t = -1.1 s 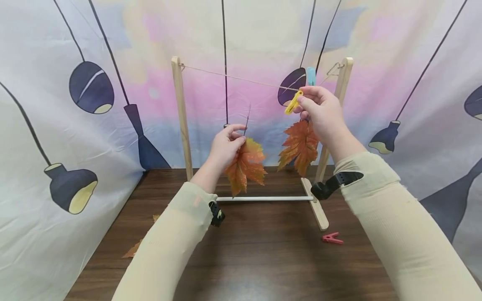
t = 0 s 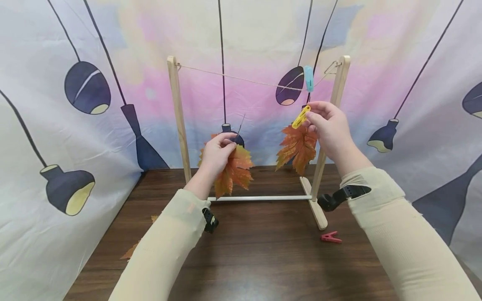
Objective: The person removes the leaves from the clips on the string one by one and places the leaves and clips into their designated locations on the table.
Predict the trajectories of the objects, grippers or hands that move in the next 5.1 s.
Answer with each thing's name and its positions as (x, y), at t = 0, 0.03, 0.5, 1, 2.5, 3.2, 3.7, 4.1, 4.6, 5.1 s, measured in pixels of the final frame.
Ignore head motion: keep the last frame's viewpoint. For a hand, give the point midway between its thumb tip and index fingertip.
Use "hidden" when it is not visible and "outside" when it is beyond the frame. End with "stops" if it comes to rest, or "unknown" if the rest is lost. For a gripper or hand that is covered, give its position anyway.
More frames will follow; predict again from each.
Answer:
yellow clothespin: (300, 117) (301, 118) (304, 127) (306, 134) (311, 160) (308, 171) (304, 183) (304, 190) (305, 198) (308, 204)
orange-yellow maple leaf: (233, 170) (234, 170) (229, 177) (225, 179) (214, 189) (211, 193) (204, 199) (197, 205) (189, 214) (183, 220)
left hand: (230, 138) (230, 139) (225, 146) (223, 149) (212, 157) (209, 161) (205, 168) (199, 172) (193, 179) (188, 186)
right hand: (301, 108) (301, 109) (303, 119) (307, 127) (311, 155) (308, 166) (304, 179) (304, 187) (304, 195) (306, 201)

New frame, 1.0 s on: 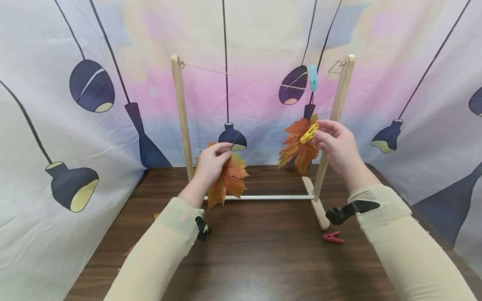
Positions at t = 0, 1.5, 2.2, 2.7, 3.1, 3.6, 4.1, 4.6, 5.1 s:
yellow clothespin: (310, 134) (314, 160) (311, 170) (307, 183) (307, 189) (308, 198) (310, 204) (309, 212) (307, 216)
orange-yellow maple leaf: (227, 178) (217, 188) (213, 192) (206, 197) (199, 203) (191, 212) (185, 218) (177, 224) (173, 229)
left hand: (226, 148) (215, 156) (211, 160) (207, 167) (201, 171) (195, 177) (190, 184) (184, 193) (181, 199)
right hand: (310, 126) (314, 154) (311, 165) (306, 178) (306, 187) (306, 195) (308, 201) (308, 210) (306, 214)

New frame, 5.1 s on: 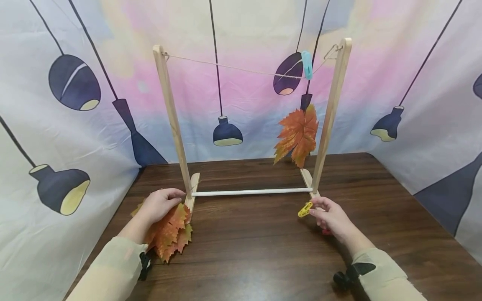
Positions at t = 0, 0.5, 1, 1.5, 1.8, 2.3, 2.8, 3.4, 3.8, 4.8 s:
yellow clothespin: (305, 210) (304, 217) (305, 222) (305, 223) (305, 224) (306, 226) (307, 226) (309, 229) stops
orange-yellow maple leaf: (169, 228) (168, 235) (172, 236) (171, 235) (170, 235) (171, 237) (173, 236) (175, 235) stops
left hand: (176, 197) (177, 205) (179, 212) (180, 217) (179, 218) (182, 219) (184, 217) (184, 216) (185, 212) (191, 202)
right hand: (304, 208) (302, 216) (304, 221) (308, 223) (309, 225) (310, 229) (311, 230) (315, 232) (315, 229) (319, 213)

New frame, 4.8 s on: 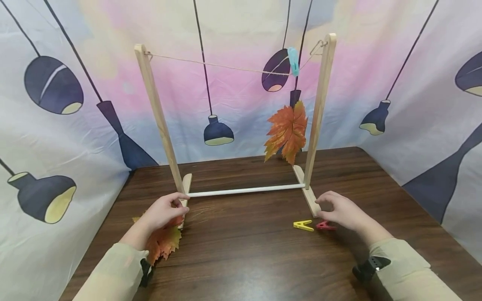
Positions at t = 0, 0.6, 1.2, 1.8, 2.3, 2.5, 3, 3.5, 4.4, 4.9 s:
left hand: (183, 203) (193, 196) (199, 187) (209, 172) (214, 164) (217, 160) (221, 148) (229, 142) (243, 124) (252, 111)
right hand: (312, 209) (312, 197) (311, 186) (309, 177) (310, 168) (310, 163) (314, 149) (310, 139) (305, 115) (305, 97)

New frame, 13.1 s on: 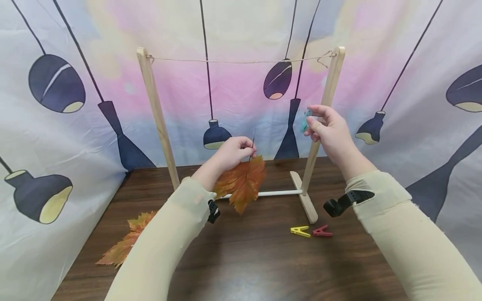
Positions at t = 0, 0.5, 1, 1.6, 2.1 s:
light blue clothespin: (307, 122) (310, 131) (308, 138) (307, 144) (305, 152)
orange-red maple leaf: (243, 182) (236, 189) (228, 192) (224, 190) (217, 193)
left hand: (248, 151) (239, 158) (231, 164) (227, 163) (218, 165)
right hand: (302, 113) (305, 122) (303, 128) (303, 136) (301, 144)

